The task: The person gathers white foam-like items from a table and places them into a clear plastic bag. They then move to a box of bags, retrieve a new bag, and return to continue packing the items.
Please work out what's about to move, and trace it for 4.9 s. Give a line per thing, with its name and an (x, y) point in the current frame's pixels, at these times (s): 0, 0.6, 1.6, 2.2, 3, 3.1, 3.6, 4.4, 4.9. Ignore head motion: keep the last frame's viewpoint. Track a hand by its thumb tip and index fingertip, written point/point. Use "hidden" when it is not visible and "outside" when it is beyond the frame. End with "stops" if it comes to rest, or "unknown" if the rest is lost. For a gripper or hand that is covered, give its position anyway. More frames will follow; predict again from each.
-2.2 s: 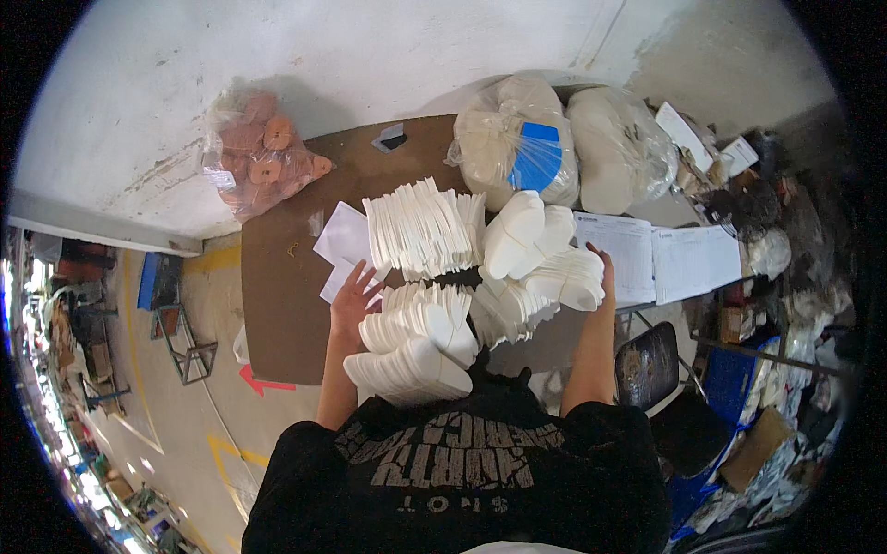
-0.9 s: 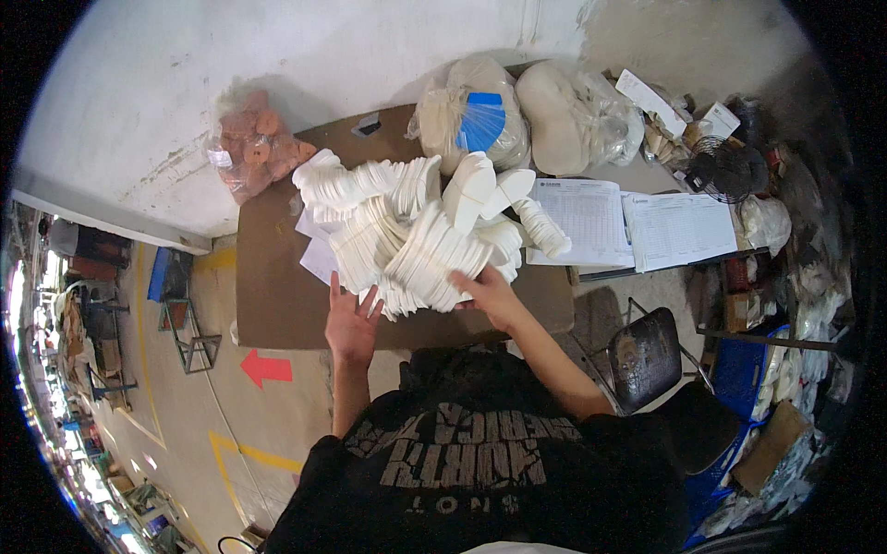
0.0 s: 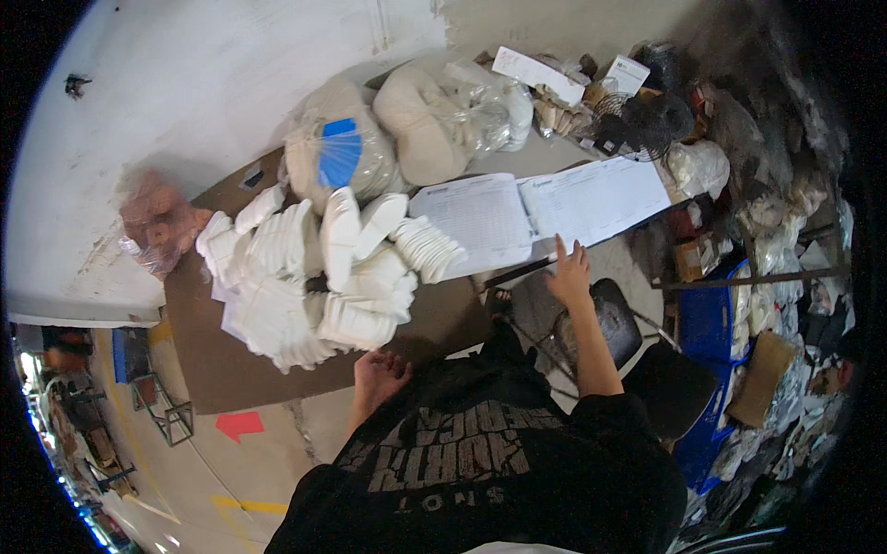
blue-covered logbook: (599, 198) (625, 197) (617, 209) (636, 199) (651, 188) (651, 188) (651, 188) (651, 188) hidden
blue-covered logbook: (485, 222) (485, 222) (485, 222) (485, 222) (510, 231) (518, 216) (536, 194) (557, 194) (542, 211)
blue pen: (528, 219) (528, 219) (528, 219) (528, 219) (528, 219) (526, 193) (528, 189) hidden hidden
left hand: (383, 355)/(381, 350) (443, 302)/(444, 298) (417, 348)/(378, 345) (444, 345)/(425, 333) (453, 267)/(438, 277) (474, 255)/(474, 261) (555, 239)/(527, 231) (521, 308)/(485, 302) (538, 422)/(517, 442)
right hand: (547, 274)/(557, 236) (617, 248)/(614, 241) (589, 259)/(591, 225) (625, 243)/(624, 239) (542, 224)/(540, 212) (512, 223)/(516, 214) (524, 211)/(526, 197) (597, 209)/(596, 198) (504, 370)/(497, 363)

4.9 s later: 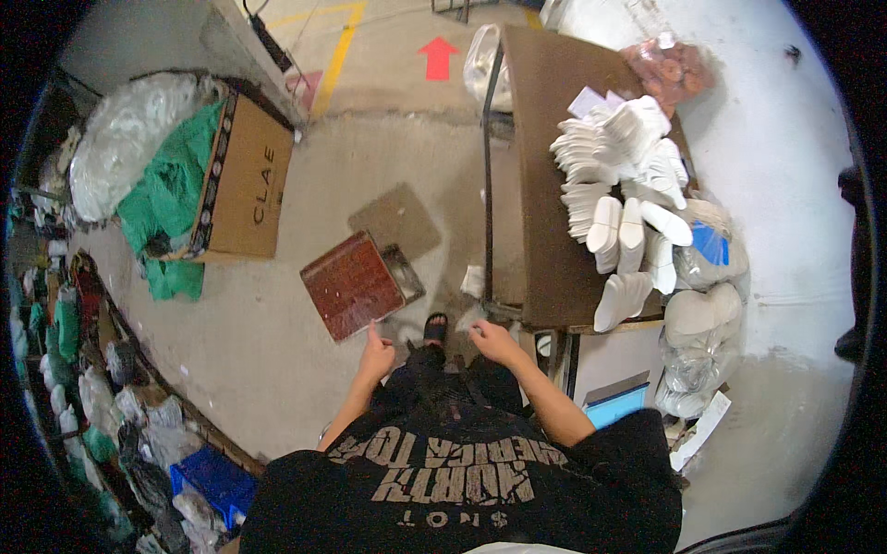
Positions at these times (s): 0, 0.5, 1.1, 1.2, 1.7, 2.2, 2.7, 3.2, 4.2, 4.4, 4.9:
bundle of white insoles: (473, 281) (473, 281) (466, 280) (452, 272) (669, 165) (630, 146) hidden hidden hidden hidden hidden
left hand: (389, 348)/(369, 318) (440, 368)/(424, 349) (436, 344)/(422, 329) (436, 355)/(421, 338) (351, 352)/(356, 356) (376, 332)/(370, 337) (348, 268)/(357, 270) (339, 241)/(344, 231) (213, 205)/(225, 212) (196, 227)/(208, 228) (198, 243)/(203, 248)
right hand: (470, 331)/(473, 327) (463, 308)/(470, 294) (469, 282)/(472, 267) (452, 288)/(463, 261) (637, 198)/(697, 183) (630, 173)/(631, 167) (487, 148)/(484, 158) (402, 79)/(400, 91) (244, 94)/(248, 106) (226, 99)/(232, 107) (186, 190)/(184, 197)

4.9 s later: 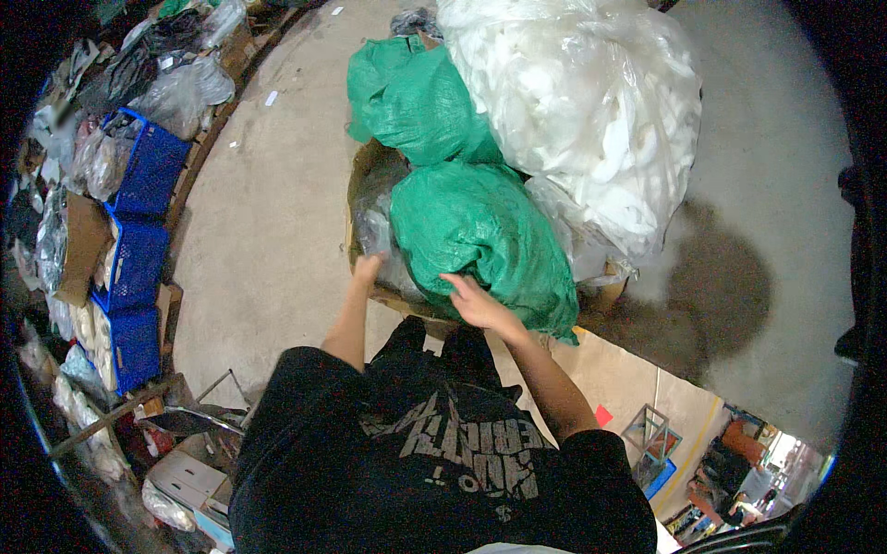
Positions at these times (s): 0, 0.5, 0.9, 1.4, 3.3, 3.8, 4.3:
clear bag with white scraps: (380, 235) (351, 231) (360, 246) (356, 246) (393, 218) (416, 221) (453, 237)
large clear plastic bag: hidden hidden hidden hidden (428, 307) (479, 291) (504, 289)
crumpled clear plastic bag: hidden (406, 291) hidden hidden (571, 251) stops
left hand: (386, 251)/(383, 249) (289, 245)/(307, 235) (285, 259)/(289, 240) (282, 331)/(272, 292) (418, 292)/(435, 268) (464, 319)/(490, 243) (467, 318)/(497, 265)
right hand: (451, 295)/(442, 278) (408, 282)/(402, 271) (432, 314)/(437, 311) (391, 287)/(395, 285) (417, 274)/(409, 266) (430, 263)/(422, 261) (452, 274)/(462, 258)

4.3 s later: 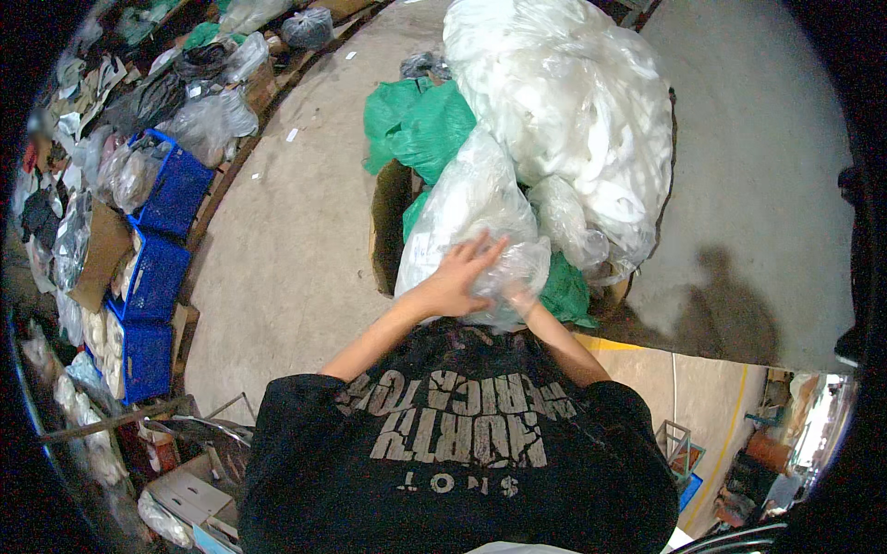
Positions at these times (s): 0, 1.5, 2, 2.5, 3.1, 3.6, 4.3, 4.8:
clear bag with white scraps: (468, 222) (423, 231) (439, 250) (455, 252) (425, 243) (407, 259) stops
large clear plastic bag: (516, 277) (555, 229) (551, 239) (556, 221) (584, 212) (494, 220) (469, 151) (225, 216)
left hand: (484, 294)/(507, 238) (473, 309)/(533, 272) (508, 358)/(570, 344) (437, 314)/(433, 263) (394, 250)/(386, 209) (408, 186)/(397, 161) (378, 148)/(389, 115) (154, 247)/(147, 218)
right hand: (469, 263)/(477, 249) (425, 266)/(412, 248) (431, 274)/(417, 259) (514, 280)/(499, 272) (654, 250)/(641, 236) (608, 224)/(609, 210) (561, 140)/(554, 96) (517, 317)/(508, 291)

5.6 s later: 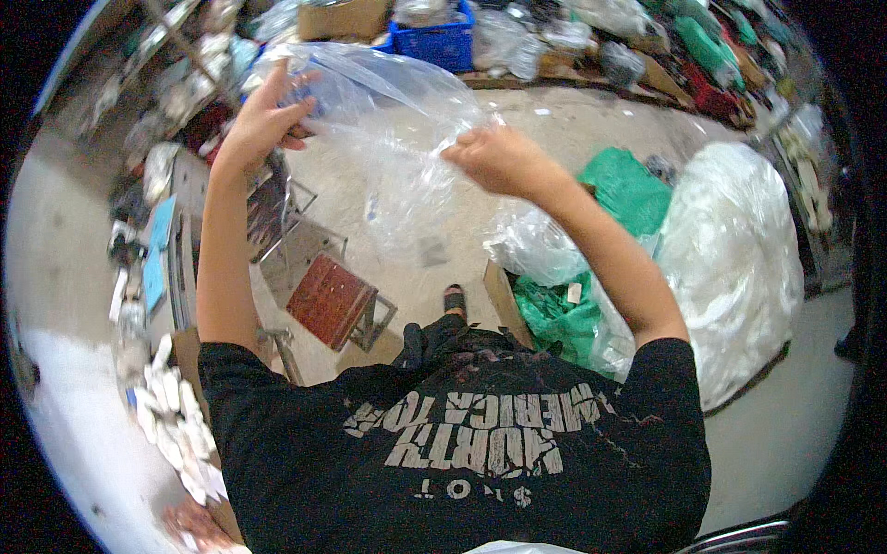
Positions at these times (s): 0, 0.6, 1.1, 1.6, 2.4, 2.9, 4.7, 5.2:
large clear plastic bag: (388, 132) (367, 374) (242, 383) (234, 327) (273, 327) (190, 469) (148, 489) (178, 491)
small paper label: hidden hidden hidden (245, 346) (213, 339) (197, 336) hidden hidden
bundle of white insoles: hidden hidden hidden hidden hidden hidden (157, 506) (206, 498)
left hand: (308, 96)/(283, 55) (336, 415)/(336, 410) (255, 430)/(237, 416) (285, 374)/(278, 334) (248, 372)/(234, 362) (192, 511)/(182, 506) (160, 487)/(133, 475) (162, 490)/(142, 489)
right hand: (466, 170)/(445, 138) (400, 359)/(407, 342) (263, 385)/(257, 384) (241, 365)/(232, 358) (284, 352)/(285, 346) (200, 342)/(200, 332) (143, 485)/(149, 498) (206, 503)/(215, 500)

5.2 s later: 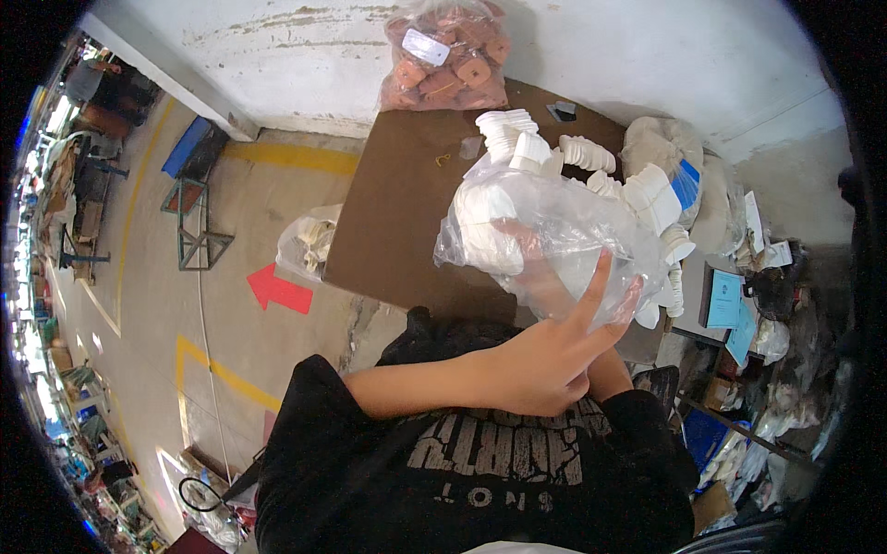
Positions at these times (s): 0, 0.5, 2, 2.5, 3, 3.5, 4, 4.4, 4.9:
large clear plastic bag: (543, 247) (486, 269) (493, 276) (521, 275) (535, 267) (516, 277) (508, 281) (497, 256) (490, 251)
bundle of white insoles: (488, 224) (465, 246) (479, 270) (506, 280) (534, 267) (512, 285) hidden hidden hidden
bundle of white insoles: hidden (583, 248) (583, 248) (594, 241) (621, 262) (638, 261) (551, 271) (545, 270) (539, 262)
left hand: (575, 368)/(629, 283) (387, 269)/(381, 244) (452, 283)/(465, 264) (490, 282)/(501, 262) (512, 265)/(529, 245) (488, 283)/(494, 283) (503, 279)/(512, 261) (502, 276)/(517, 256) (505, 274)/(501, 245)
right hand: (482, 234)/(475, 225) (466, 256)/(466, 256) (576, 255)/(603, 230) (594, 257)/(608, 236) (620, 281)/(643, 259) (667, 289)/(670, 248) (593, 283)/(577, 242) (577, 260)/(581, 227) (531, 293)/(558, 245)

